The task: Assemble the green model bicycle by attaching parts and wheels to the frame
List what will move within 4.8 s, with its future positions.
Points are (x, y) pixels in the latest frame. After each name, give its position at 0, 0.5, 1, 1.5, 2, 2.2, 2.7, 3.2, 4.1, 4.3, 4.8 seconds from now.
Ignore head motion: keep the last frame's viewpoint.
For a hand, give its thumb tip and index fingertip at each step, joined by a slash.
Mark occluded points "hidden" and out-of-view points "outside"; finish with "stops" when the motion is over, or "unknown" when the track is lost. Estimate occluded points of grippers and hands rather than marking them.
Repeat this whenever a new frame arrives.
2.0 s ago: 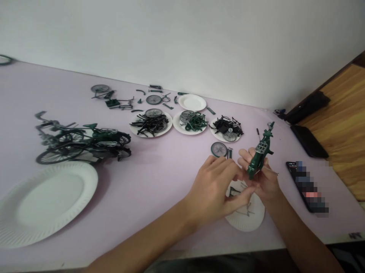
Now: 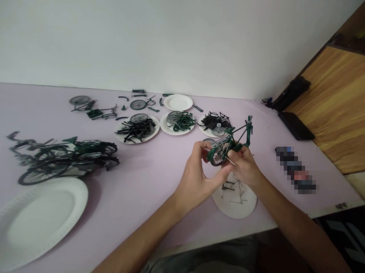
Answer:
left hand: (229, 165)/(217, 153) (229, 163)/(218, 155) (228, 166)/(216, 153) (222, 157)/(210, 159) (222, 157)/(207, 160) (222, 157)/(207, 160) (230, 165)/(215, 151) (223, 156)/(218, 155) (220, 157)/(214, 160) (219, 156)/(212, 161) (222, 158)/(216, 154)
right hand: (228, 152)/(225, 150) (221, 155)/(223, 147) (221, 153)/(223, 148) (228, 155)/(232, 145) (227, 156)/(229, 147) stops

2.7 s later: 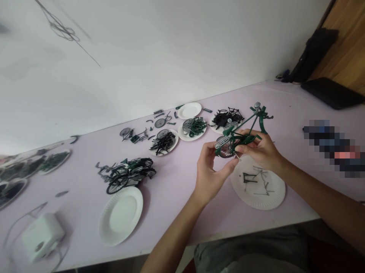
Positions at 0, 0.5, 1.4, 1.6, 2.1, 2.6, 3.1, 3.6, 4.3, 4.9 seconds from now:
partly assembled green model bicycle: (238, 137) (238, 138) (237, 138) (236, 137) (237, 137) (236, 136) (235, 138) (229, 137) (233, 139) (229, 139)
left hand: (237, 158)/(222, 148) (229, 151)/(226, 151) (228, 152)/(223, 156) (227, 151)/(221, 157) (230, 152)/(224, 150) (243, 162)/(227, 148) (242, 160)/(229, 149) (232, 151)/(222, 149) (230, 154)/(222, 140) (224, 152)/(218, 144)
right hand: (233, 147)/(237, 140) (233, 151)/(235, 141) (232, 149)/(234, 141) (232, 150)/(235, 140) (233, 148)/(235, 140) (232, 151)/(236, 140) (231, 149)/(234, 142) (229, 146)/(232, 140) (232, 144)/(234, 140) (230, 147)/(231, 147)

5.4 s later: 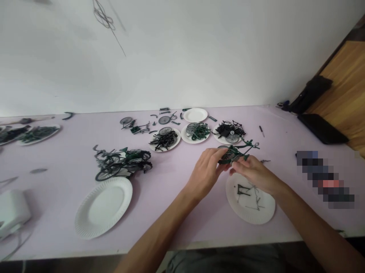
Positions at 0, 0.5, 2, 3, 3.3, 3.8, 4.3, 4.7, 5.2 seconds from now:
partly assembled green model bicycle: (234, 152) (234, 153) (227, 154) (228, 158) (228, 157) (229, 155) (225, 154) (226, 155) (233, 162)
left hand: (227, 163)/(229, 150) (230, 165)/(226, 148) (224, 158)/(226, 153) (226, 160)/(225, 158) (227, 162)/(226, 160) (228, 162)/(227, 161) (225, 158)/(221, 157) (226, 158)/(221, 157) (229, 161)/(222, 160)
right hand: (228, 163)/(229, 171) (231, 161)/(233, 164) (232, 154)/(232, 160) (231, 159)/(234, 165) (234, 157)/(238, 166) (235, 154)/(238, 170) (234, 162)/(230, 160) (236, 162)/(230, 160) (238, 159)/(238, 155)

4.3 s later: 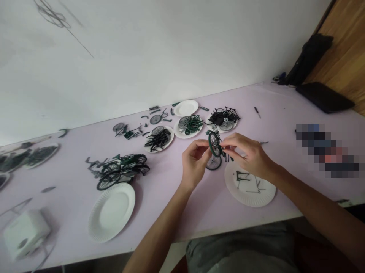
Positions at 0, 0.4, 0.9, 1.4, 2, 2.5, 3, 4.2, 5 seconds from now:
partly assembled green model bicycle: (216, 143) (217, 145) (225, 150) (218, 144) (219, 142) (214, 143) (216, 147) (220, 147) (220, 148)
left hand: (216, 148)/(212, 147) (217, 148)/(212, 147) (220, 150)/(214, 150) (215, 150)/(212, 150) (218, 153)/(217, 150) (216, 151)/(215, 146) (216, 152)/(221, 150) (218, 155)/(219, 149) (217, 155)/(217, 152)
right hand: (225, 150)/(221, 149) (229, 150)/(221, 149) (229, 147)/(227, 143) (223, 152)/(218, 144) (225, 149)/(222, 143) (221, 154)/(218, 148) (220, 155)/(218, 155) (225, 156)/(225, 150) (221, 157)/(228, 157)

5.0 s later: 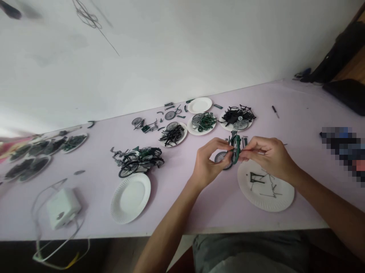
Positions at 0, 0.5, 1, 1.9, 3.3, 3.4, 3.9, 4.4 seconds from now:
partly assembled green model bicycle: (236, 147) (236, 146) (238, 145) (241, 148) (231, 151) (231, 151) (227, 155) (219, 140)
left hand: (233, 154)/(234, 151) (234, 152)/(233, 148) (234, 154)/(233, 150) (236, 156)/(239, 154) (226, 143)/(225, 151) (226, 144)/(225, 152) (218, 145)/(218, 158) (206, 138)/(211, 141)
right hand: (237, 157)/(244, 157) (237, 155)/(245, 157) (239, 155)/(245, 158) (237, 162)/(247, 159) (234, 157)/(233, 147) (233, 158)/(233, 146) (235, 155)/(233, 146) (244, 135)/(237, 136)

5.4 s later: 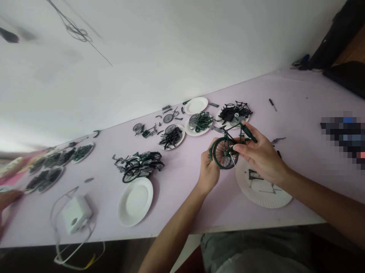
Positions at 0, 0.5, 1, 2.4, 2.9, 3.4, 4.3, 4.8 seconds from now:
partly assembled green model bicycle: (232, 145) (234, 143) (236, 137) (244, 135) (251, 132) (246, 137) stops
left hand: (230, 145)/(234, 149) (224, 148)/(231, 144) (215, 140)/(222, 144) (240, 150)/(234, 155) (230, 145)/(227, 151) (226, 144)/(223, 149) (228, 144)/(221, 146) (228, 144)/(221, 146)
right hand: (233, 145)/(242, 122) (235, 141)/(243, 119) (235, 139)/(248, 114) (231, 144)/(236, 127) (234, 139)/(243, 126) (230, 147)/(238, 130) stops

